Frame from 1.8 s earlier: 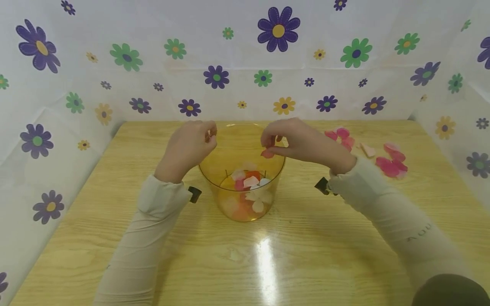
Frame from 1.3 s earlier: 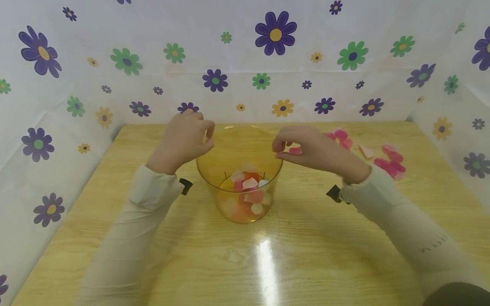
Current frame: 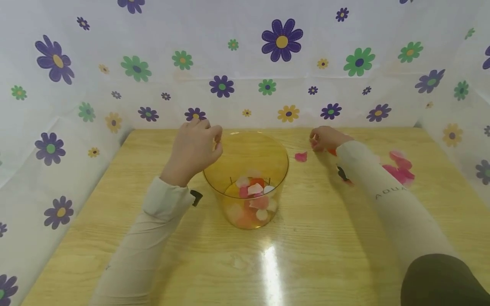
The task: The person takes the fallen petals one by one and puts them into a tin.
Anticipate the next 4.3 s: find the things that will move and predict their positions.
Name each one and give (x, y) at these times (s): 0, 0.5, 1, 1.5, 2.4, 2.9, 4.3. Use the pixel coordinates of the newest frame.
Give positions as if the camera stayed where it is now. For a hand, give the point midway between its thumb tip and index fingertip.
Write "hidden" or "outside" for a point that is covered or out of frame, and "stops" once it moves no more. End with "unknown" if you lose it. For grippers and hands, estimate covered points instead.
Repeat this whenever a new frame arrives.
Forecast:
pink petal: (313, 144) (317, 144) (321, 145) (319, 150) (255, 178) stops
deep pink petal: (301, 157) (301, 157) (301, 157) (301, 157) (301, 157) (301, 157) (266, 164)
right hand: (300, 146) (305, 149) (308, 152) (305, 152) (268, 151) (290, 146) (257, 149)

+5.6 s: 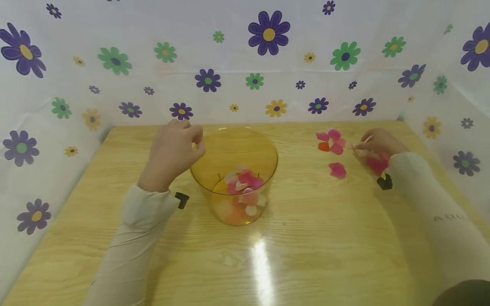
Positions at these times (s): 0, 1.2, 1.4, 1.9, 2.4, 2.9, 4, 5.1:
pale cream-pink petal: (358, 152) (294, 128) (270, 141) (256, 177) stops
magenta petal: (338, 170) (338, 170) (338, 170) (338, 170) (338, 170) (337, 172) (270, 141) (233, 184)
right hand: (343, 146) (280, 132) (257, 139) (282, 139) (322, 161) (321, 171) (257, 140) (316, 129)

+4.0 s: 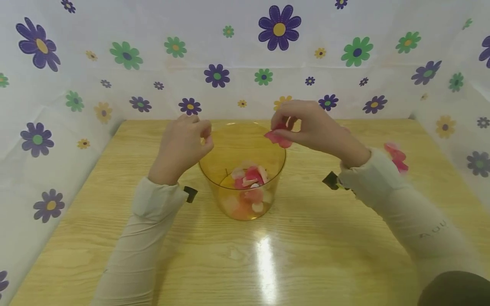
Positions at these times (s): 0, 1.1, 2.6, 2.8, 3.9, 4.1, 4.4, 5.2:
magenta petal: (279, 138) (239, 180) stops
pink petal with pale edge: (391, 148) hidden (387, 147) (384, 147) (361, 145) (348, 160) (343, 161) (273, 138)
right hand: (266, 136) (326, 126) (365, 142) (364, 141) (347, 148) (335, 160) (331, 160) (269, 142)

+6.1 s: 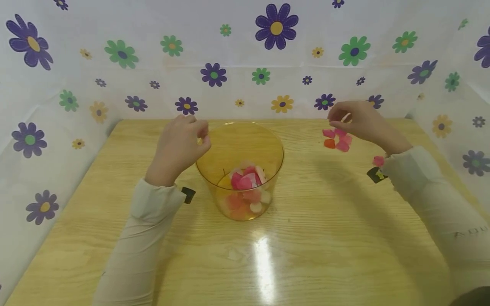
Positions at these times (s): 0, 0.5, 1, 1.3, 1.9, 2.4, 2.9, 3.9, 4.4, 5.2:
rose pink petal: (343, 146) (342, 146) (343, 150) (344, 154) (342, 154) (344, 157) (346, 159) (259, 156) (253, 170) hidden
orange-red petal: (330, 144) (330, 144) (330, 144) (330, 144) (333, 147) (333, 156) stops
light pink petal: (348, 139) hidden hidden hidden hidden hidden (350, 163) (352, 150) stops
right hand: (316, 128) (324, 145) (324, 149) (325, 152) (325, 155) (326, 156) (328, 159) (252, 155) (266, 149) (374, 148)

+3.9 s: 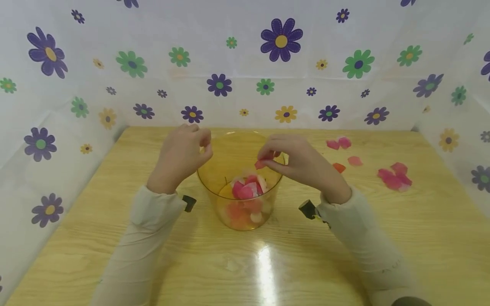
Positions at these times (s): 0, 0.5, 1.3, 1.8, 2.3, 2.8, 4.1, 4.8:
rose pink petal: (261, 164) (255, 179) hidden hidden hidden hidden hidden hidden
bright pink petal: (400, 168) (400, 168) (402, 167) (402, 168) (402, 167) (365, 135) (254, 178) (254, 178)
left hand: (200, 148) (201, 148) (203, 148) (203, 148) (202, 148) (202, 147) (213, 143) (212, 144)
right hand: (255, 163) (268, 158) (379, 159) (378, 163) (382, 163) (347, 136) (248, 159) (316, 138)

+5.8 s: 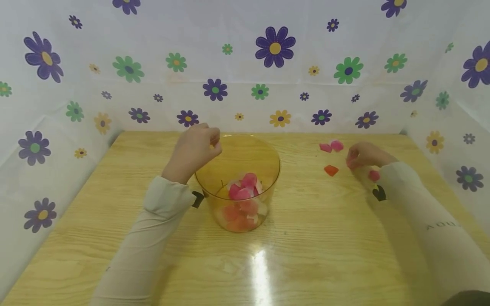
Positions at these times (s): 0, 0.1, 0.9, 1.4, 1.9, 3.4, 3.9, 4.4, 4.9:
light pink petal: (351, 162) (351, 156) (298, 134) (256, 157) (252, 166) (249, 179) stops
right hand: (333, 162) (332, 157) (282, 139) (243, 161) (239, 169) (307, 155) (317, 168) (317, 171) (322, 172)

